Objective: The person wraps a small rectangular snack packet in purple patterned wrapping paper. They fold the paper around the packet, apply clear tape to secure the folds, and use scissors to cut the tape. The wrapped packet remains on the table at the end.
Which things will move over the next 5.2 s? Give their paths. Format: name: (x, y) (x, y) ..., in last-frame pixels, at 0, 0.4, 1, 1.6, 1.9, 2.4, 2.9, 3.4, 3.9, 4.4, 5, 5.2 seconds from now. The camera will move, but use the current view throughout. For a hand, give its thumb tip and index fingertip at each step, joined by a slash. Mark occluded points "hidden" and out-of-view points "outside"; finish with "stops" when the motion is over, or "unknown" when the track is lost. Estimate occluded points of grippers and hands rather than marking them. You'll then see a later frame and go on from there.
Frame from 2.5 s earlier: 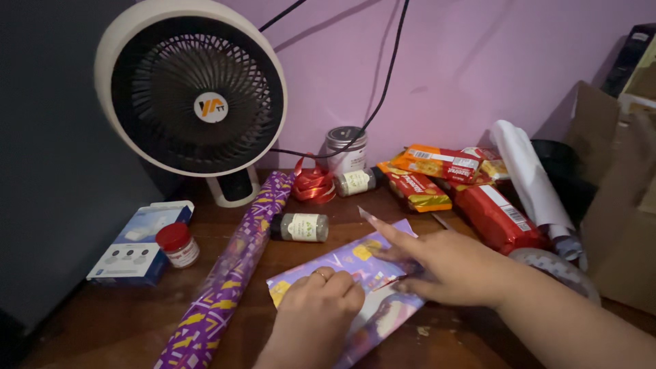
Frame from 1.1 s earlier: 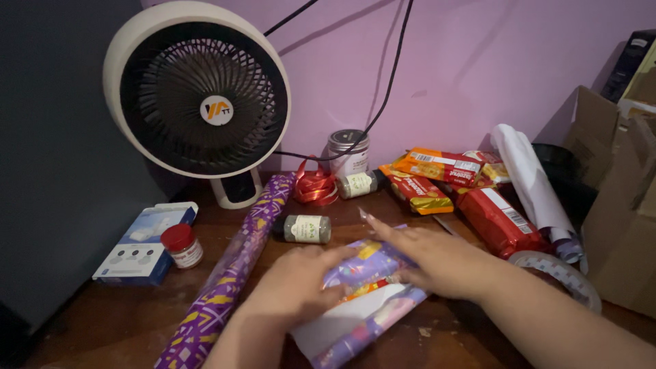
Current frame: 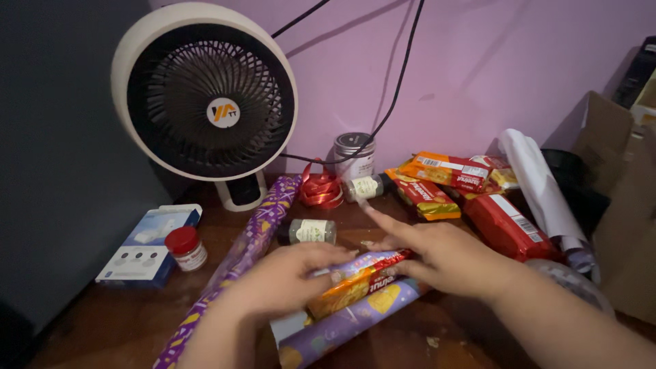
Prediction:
purple patterned wrapping paper sheet: (351, 310) (362, 298) (364, 299) (364, 301) (366, 304) (368, 298) (368, 298) (374, 280) (384, 261) (316, 282) stops
orange and red hazelnut snack packet: (357, 284) (368, 275) (372, 279) (369, 284) (374, 284) (375, 283) (379, 279) (371, 256) (370, 244) (325, 249) stops
clear tape roll: (569, 287) (569, 287) (569, 287) (569, 287) (569, 287) (569, 287) (569, 287) (569, 287) (543, 290) (474, 256) (467, 255) (476, 269)
left hand: (337, 281)/(353, 258) (345, 294)/(353, 262) (342, 293)/(354, 273) (341, 288)/(367, 254) (343, 293)/(370, 262) (347, 293)/(364, 270) (351, 287)/(365, 266) (346, 270)/(354, 243) (370, 271)/(367, 233) (421, 236)/(421, 228) (435, 235)/(432, 233) (425, 225)/(421, 224)
right hand: (399, 273)/(366, 203) (398, 268)/(386, 195) (396, 252)/(392, 255) (386, 258)/(401, 262) (388, 263)/(404, 266) (397, 263)/(427, 252) (415, 255)/(397, 234) (464, 213)/(479, 193) (508, 308)/(528, 296) (466, 298)/(485, 287) (452, 301)/(464, 295) (439, 278)/(448, 284)

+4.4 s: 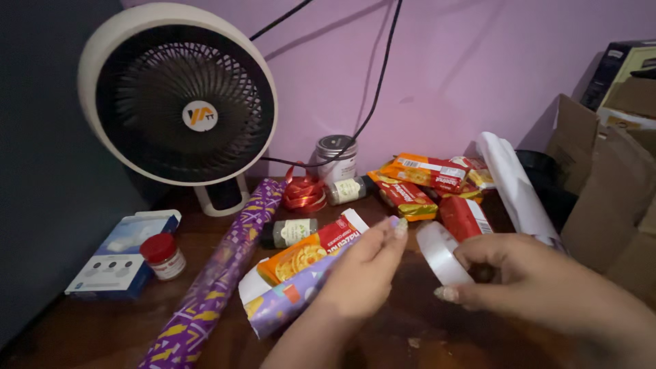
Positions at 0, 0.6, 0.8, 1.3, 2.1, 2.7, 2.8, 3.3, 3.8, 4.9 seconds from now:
clear tape roll: (447, 258) (438, 258) (446, 273) (452, 296) (477, 283) (437, 242) (434, 244) (427, 253) (423, 235) (427, 229)
green and black scissors: (475, 268) (475, 268) (475, 268) (475, 268) (475, 268) (475, 268) (475, 268) (487, 280) (480, 200) (490, 229)
red snack packet: (464, 217) (464, 217) (464, 217) (464, 217) (474, 218) (441, 150) (442, 152) (456, 160) stops
left hand: (400, 237)/(400, 228) (413, 235)/(410, 233) (403, 225)/(400, 224) (419, 223)/(415, 216) (432, 204)/(429, 202) (434, 191)/(431, 188) (431, 193)/(429, 190) (407, 185)/(403, 183) (405, 184)/(404, 176) (420, 192)/(425, 188)
right hand: (443, 297)/(462, 285) (430, 301)/(442, 294) (418, 278)/(426, 283) (474, 285)/(482, 264) (468, 249)/(493, 232) (450, 166)/(457, 150) (455, 162)/(464, 147) (498, 300)/(485, 279) (465, 217)/(465, 216) (495, 273)/(483, 236)

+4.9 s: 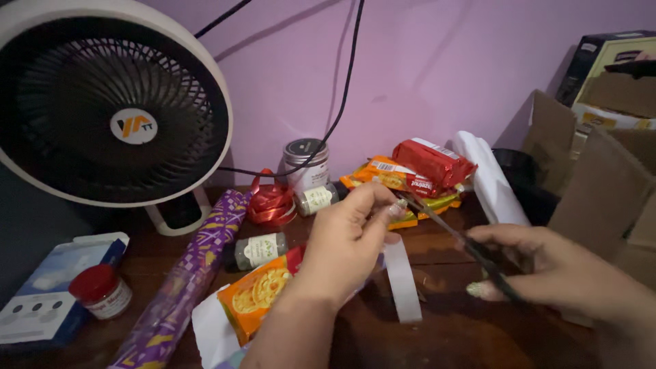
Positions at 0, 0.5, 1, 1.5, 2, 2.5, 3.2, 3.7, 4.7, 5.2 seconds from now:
purple patterned wrapping paper sheet: (220, 336) (220, 336) (220, 336) (220, 336) (220, 336) (220, 336) (220, 336) (275, 338) (278, 360) outside
orange and red hazelnut snack packet: (260, 291) (260, 291) (260, 291) (260, 291) (260, 291) (260, 291) (260, 291) (276, 291) (287, 325) (268, 331)
clear tape roll: (401, 279) (406, 292) (411, 303) (407, 302) (407, 294) (439, 283) outside stops
green and black scissors: (472, 247) (486, 265) (491, 259) (492, 283) (469, 285) (451, 343) stops
left hand: (394, 209)/(399, 204) (397, 214)/(394, 215) (404, 222)/(403, 225) (400, 214)/(401, 206) (397, 226)/(388, 194) (352, 188)/(348, 169) (354, 256)/(368, 245) (259, 295)/(224, 256) (256, 356)/(245, 329) (255, 348)/(238, 329)
right hand: (478, 289)/(464, 247) (501, 316)/(478, 269) (520, 300)/(493, 263) (502, 303)/(518, 286) (483, 298)/(454, 274) (453, 320)/(438, 293) (394, 245)/(378, 245) (305, 252)/(310, 227) (322, 305)/(304, 227) (286, 313)/(295, 306)

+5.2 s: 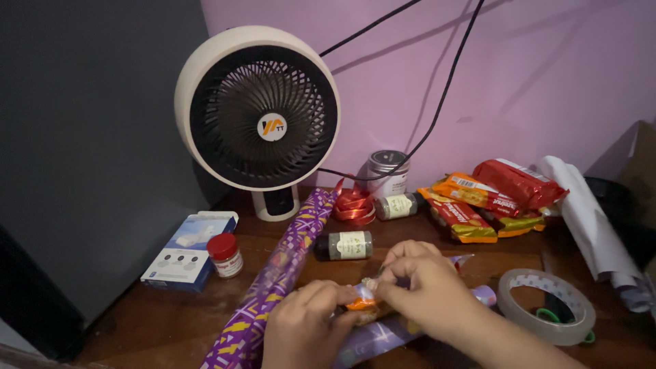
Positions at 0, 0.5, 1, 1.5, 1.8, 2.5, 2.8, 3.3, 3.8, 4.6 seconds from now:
purple patterned wrapping paper sheet: (377, 330) (377, 332) (386, 326) (384, 329) (398, 336) (435, 348) (411, 312) (438, 290) (423, 314) (426, 320)
orange and red hazelnut snack packet: (365, 303) (364, 306) (381, 303) (386, 286) (392, 297) hidden hidden hidden hidden hidden
left hand: (357, 313)/(348, 292) (364, 320)/(354, 301) (364, 316)/(358, 299) (350, 291)/(345, 281) outside/(380, 312) outside/(387, 317) (370, 308)/(383, 268) (375, 289)/(381, 256) (399, 334)/(385, 303) (396, 316)/(371, 284)
right hand: (381, 292)/(388, 288) (378, 295)/(389, 291) (399, 280)/(391, 255) (433, 338)/(418, 293) (446, 330)/(428, 298) (467, 352)/(435, 318) (446, 303)/(435, 270) (434, 297)/(431, 268) (454, 341)/(439, 299) (449, 305)/(460, 299)

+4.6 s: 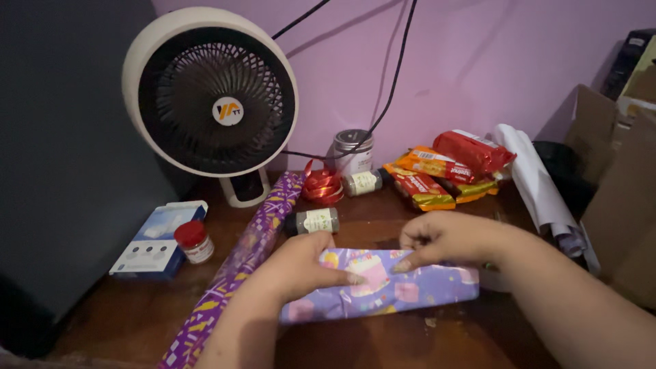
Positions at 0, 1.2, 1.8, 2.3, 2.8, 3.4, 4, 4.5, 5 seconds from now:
purple patterned wrapping paper sheet: (381, 285) (362, 270) (370, 269) (387, 266) (401, 237) stops
clear tape roll: (494, 277) (494, 277) (494, 277) (494, 277) (475, 231) (416, 190) (405, 167) (414, 170) (423, 155)
left hand: (353, 285)/(332, 259) (327, 275)/(305, 259) (365, 281)/(354, 252) (368, 276)/(351, 266) (384, 246)/(365, 257) (373, 207)/(373, 187) (414, 234)/(371, 168) (413, 242)/(414, 193) (418, 240)/(400, 194)
right hand: (403, 270)/(415, 264) (394, 250)/(408, 243) (368, 264)/(366, 238) (397, 244)/(404, 221) (475, 273)/(486, 260) (435, 256)/(437, 238) (440, 246)/(425, 226) (442, 208)/(433, 186) (450, 209)/(446, 162)

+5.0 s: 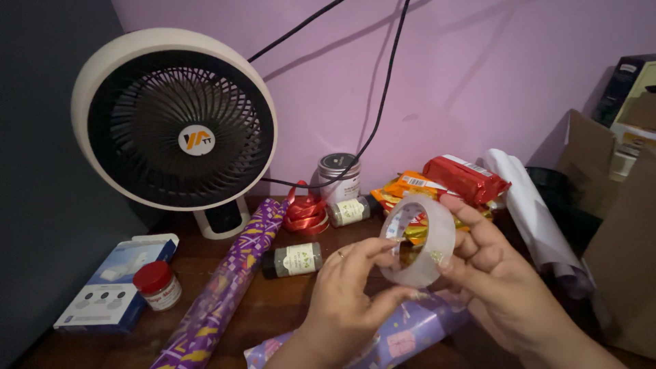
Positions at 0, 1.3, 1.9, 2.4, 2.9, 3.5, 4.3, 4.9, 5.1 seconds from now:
clear tape roll: (417, 241) (407, 238) (411, 247) (407, 252) (411, 255) (408, 260) (397, 256) (388, 250) (384, 253)
left hand: (410, 296)/(390, 244) (408, 300)/(404, 278) (408, 301)/(403, 286) (405, 298)/(400, 275) (409, 308)/(407, 278) (399, 308)/(416, 282) (388, 261)/(375, 234) (392, 267)/(365, 220) (400, 270)/(365, 214)
right hand: (445, 260)/(438, 204) (426, 280)/(412, 256) (437, 277)/(408, 243) (435, 276)/(404, 238) (439, 251)/(410, 241) (444, 249)/(423, 243) (419, 272)/(414, 252) (419, 279)/(404, 268) (427, 287)/(406, 276)

